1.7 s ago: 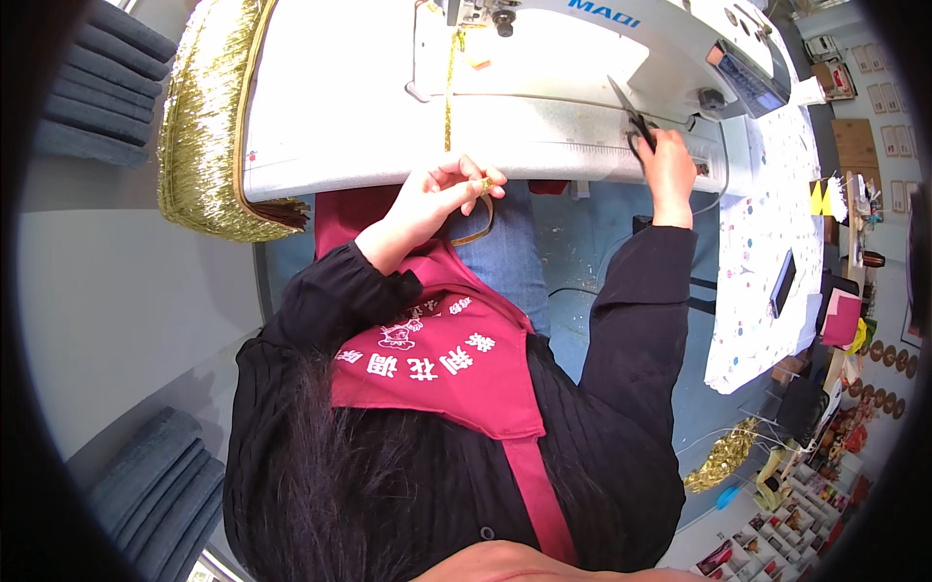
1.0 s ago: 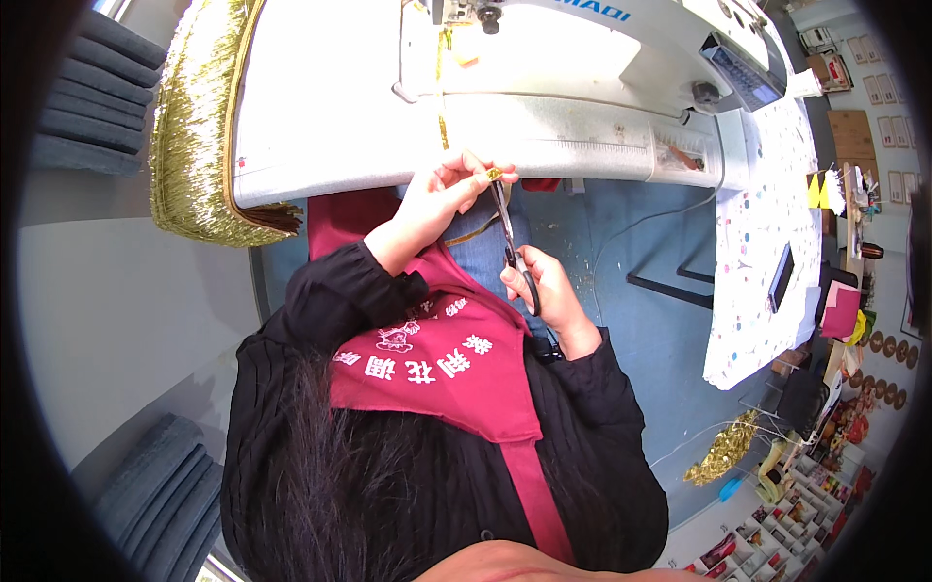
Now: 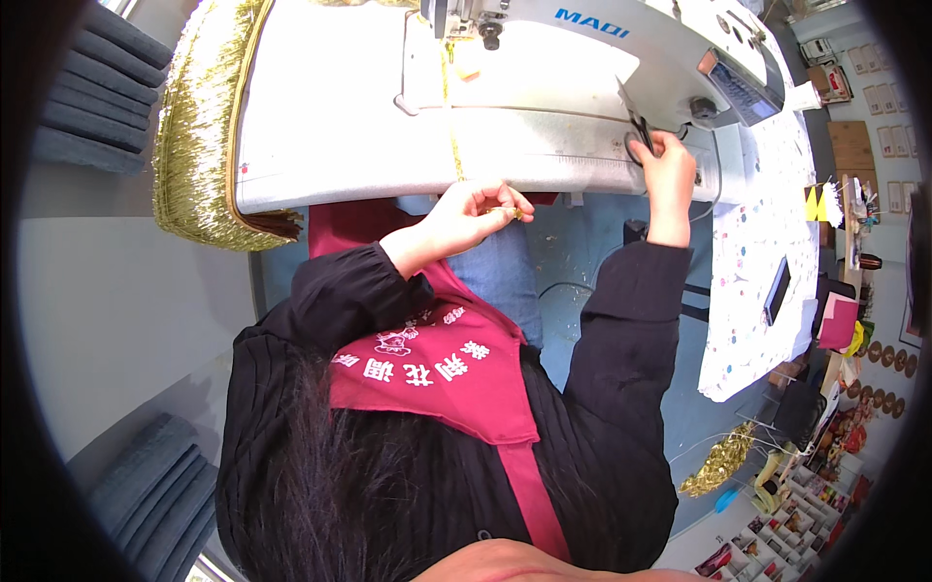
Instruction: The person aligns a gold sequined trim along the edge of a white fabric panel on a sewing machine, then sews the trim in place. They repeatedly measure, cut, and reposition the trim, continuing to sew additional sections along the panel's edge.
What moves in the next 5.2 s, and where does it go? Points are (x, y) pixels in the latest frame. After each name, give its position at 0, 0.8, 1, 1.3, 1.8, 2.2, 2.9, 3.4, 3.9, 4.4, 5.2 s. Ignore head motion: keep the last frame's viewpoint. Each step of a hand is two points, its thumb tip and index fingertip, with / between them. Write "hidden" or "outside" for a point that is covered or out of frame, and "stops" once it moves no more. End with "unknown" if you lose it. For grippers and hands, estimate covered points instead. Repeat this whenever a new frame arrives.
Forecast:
narrow gold ribbon: (515, 212) (491, 260) (497, 259) (497, 232) (287, 187) (300, 177) (388, 174) (470, 177) (474, 165) (459, 166) (610, 254)
gold fringe strip with ribbon tail: (449, 80) outside outside outside hidden hidden hidden hidden hidden hidden hidden
left hand: (513, 212)/(509, 216) (393, 103)/(391, 105) (360, 14)/(362, 17) outside (221, 148)/(235, 129) (298, 229)/(293, 186) (287, 226)/(290, 178) (280, 229)/(283, 179) (279, 231)/(282, 180) (284, 231)/(288, 181) (231, 174)/(224, 170)
right hand: (636, 141)/(653, 138) (516, 269)/(519, 275) (523, 268)/(525, 277) (517, 230)/(521, 245) (310, 179)/(316, 182) (310, 173)/(327, 174) (476, 177)/(478, 186) (598, 190)/(598, 188) (613, 170)/(616, 167) (618, 174)/(622, 166) (790, 277)/(788, 262)

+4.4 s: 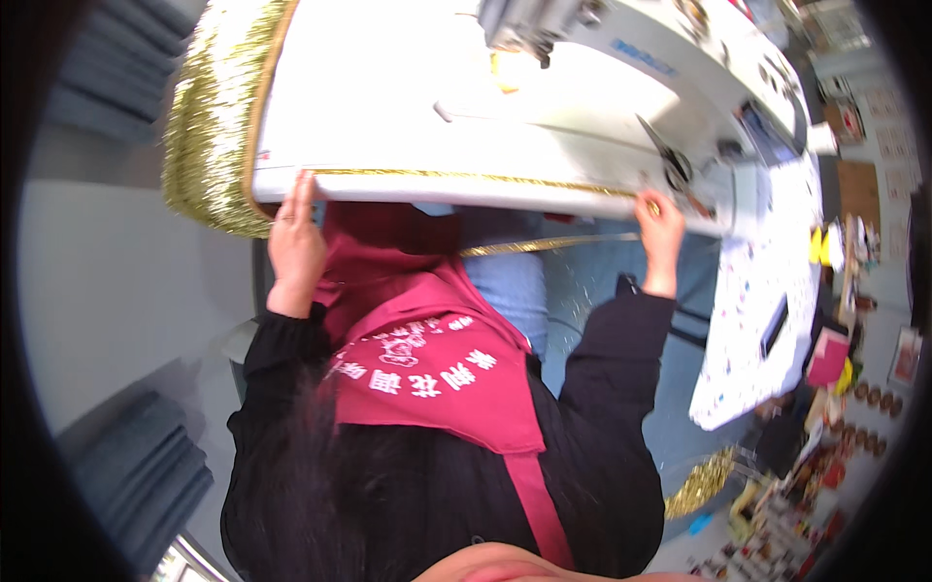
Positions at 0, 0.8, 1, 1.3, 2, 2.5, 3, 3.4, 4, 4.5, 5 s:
narrow gold ribbon: (488, 178) (622, 278) (639, 281) (626, 268) (621, 278) (620, 285) (596, 280) (500, 275) (476, 260) (475, 258) (493, 271)
gold tinsel fringe strip: hidden hidden (236, 93) (240, 90) (234, 86) (253, 135) (360, 117) (386, 119) (400, 183) (395, 182) (388, 202)
left hand: (300, 223)/(310, 173) (250, 157)/(242, 153) (239, 156)/(237, 155) (254, 156)/(243, 163) (265, 154)/(249, 157) (208, 62)/(216, 62) (430, 232)/(425, 223) (440, 238)/(449, 215) (384, 128)/(396, 112) (373, 131)/(371, 117) (406, 145)/(402, 140)
right hand: (639, 201)/(643, 193) (791, 318)/(791, 303) (780, 315)/(785, 298) (766, 312)/(769, 296) (738, 301)/(742, 287) (735, 306)/(738, 290) (694, 296)/(692, 279) (506, 218)/(507, 214) (435, 192)/(443, 185) (431, 194)/(442, 182) (470, 210)/(471, 208)

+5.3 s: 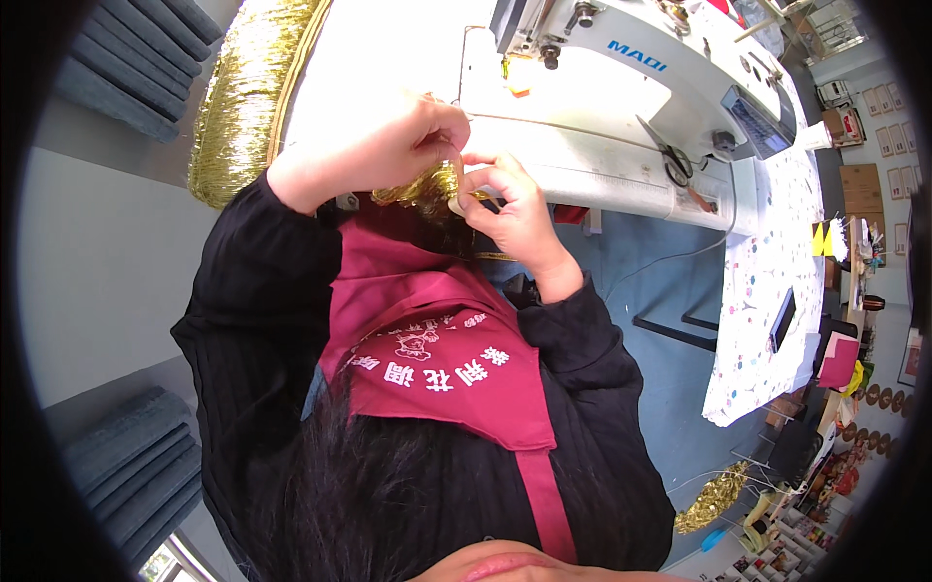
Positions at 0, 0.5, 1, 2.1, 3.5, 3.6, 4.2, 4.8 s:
narrow gold ribbon: (497, 256) (504, 239) (533, 245) (507, 256) (510, 251) (511, 252) (502, 253) (490, 253)
gold tinsel fringe strip: (428, 192) (466, 240) (479, 243) (466, 228) (479, 247) (480, 248) (471, 241) (456, 230)
left hand: (441, 151)/(447, 144) (456, 206)/(454, 205) (458, 217)/(452, 214) (474, 178)/(478, 179) (496, 240)/(497, 214) (496, 238)/(497, 214) (483, 217)/(487, 219) (438, 214)/(438, 212)
right hand: (464, 204)/(467, 195) (502, 244)/(502, 236) (523, 256)/(527, 250) (517, 230)/(522, 226) (496, 216)/(505, 214) (497, 216)/(505, 213) (493, 220)/(501, 217) (473, 222)/(481, 226)

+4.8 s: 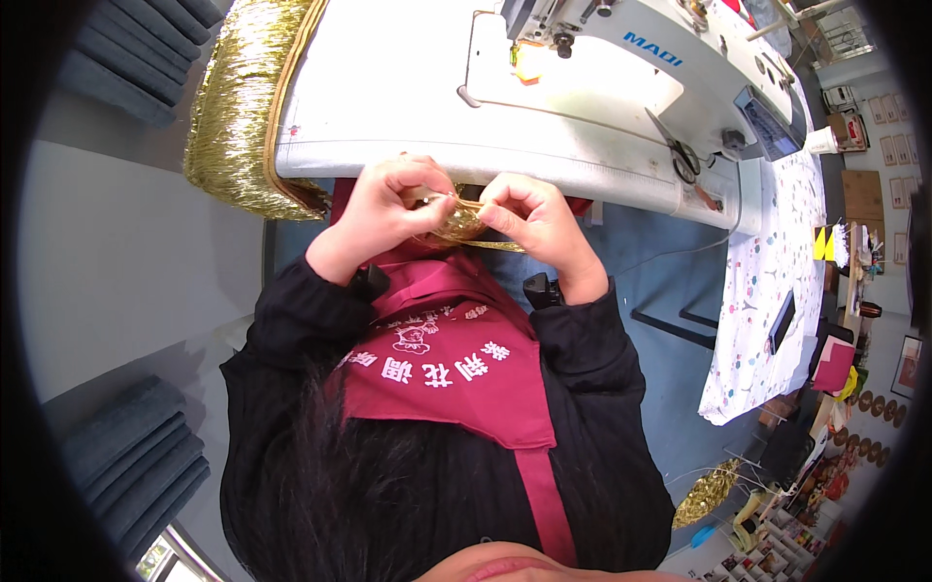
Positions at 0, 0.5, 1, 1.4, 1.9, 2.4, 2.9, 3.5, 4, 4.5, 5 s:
narrow gold ribbon: (495, 244) (366, 224) (514, 227) (521, 256) (521, 250) (524, 250) (521, 243) (521, 239) stops
gold tinsel fringe strip: (460, 220) (396, 190) (461, 178) (463, 166) (469, 166) (460, 156) (459, 167) (472, 184) stops
left hand: (442, 203)/(442, 201) (252, 93)/(253, 91) (478, 53)/(476, 51) (496, 64)/(490, 60) (498, 83)/(499, 77) outside (458, 87)/(478, 70) (478, 120)/(500, 98) (479, 120)/(497, 101) (480, 125)/(503, 85) (482, 120)/(505, 87)
right hand: (478, 212)/(486, 216) (496, 235)/(498, 234) (520, 269)/(511, 271) (552, 219)/(554, 215) (511, 127)/(512, 106) (507, 125)/(507, 112) (507, 124)/(508, 111) (506, 128)/(510, 110) (505, 126)/(510, 109) (506, 148)/(520, 137) (500, 141)/(509, 141)

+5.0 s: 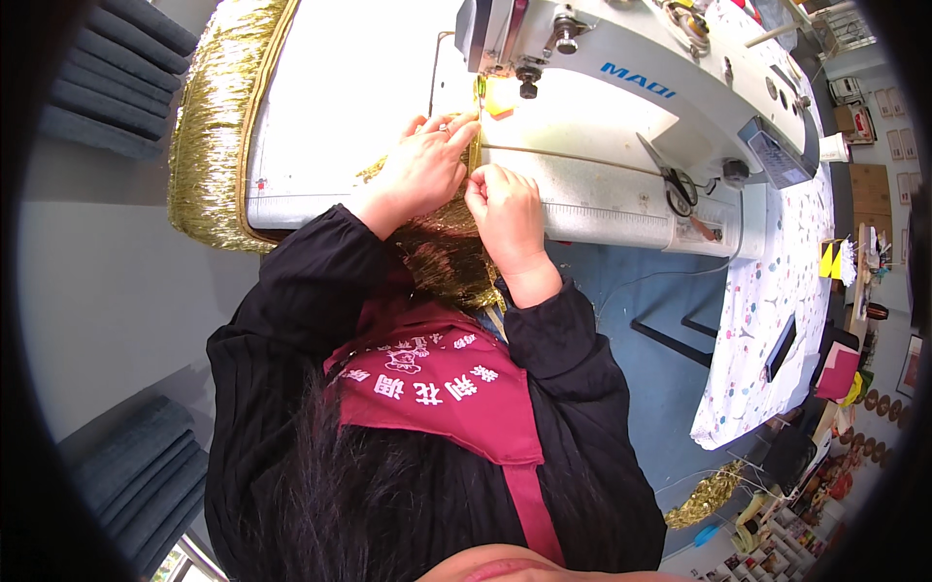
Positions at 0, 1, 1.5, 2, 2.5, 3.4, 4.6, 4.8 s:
narrow gold ribbon: (491, 284) (496, 297) (500, 290) (494, 283) (494, 282) (492, 280) (469, 285) (468, 285)
gold tinsel fringe strip: (443, 240) (452, 248) (450, 219) (455, 217) (456, 218) (457, 220) (446, 217) (446, 215)
left hand: (451, 161)/(475, 121) (485, 172)/(474, 128) (483, 149)/(474, 102) (484, 151)/(477, 104) unknown
right hand: (470, 184)/(479, 184) (512, 185)/(519, 186) (535, 77)/(544, 74) (539, 98)/(554, 92) (552, 97)/(557, 93) (556, 92)/(566, 93) (499, 203)/(480, 188) (499, 204)/(480, 185)

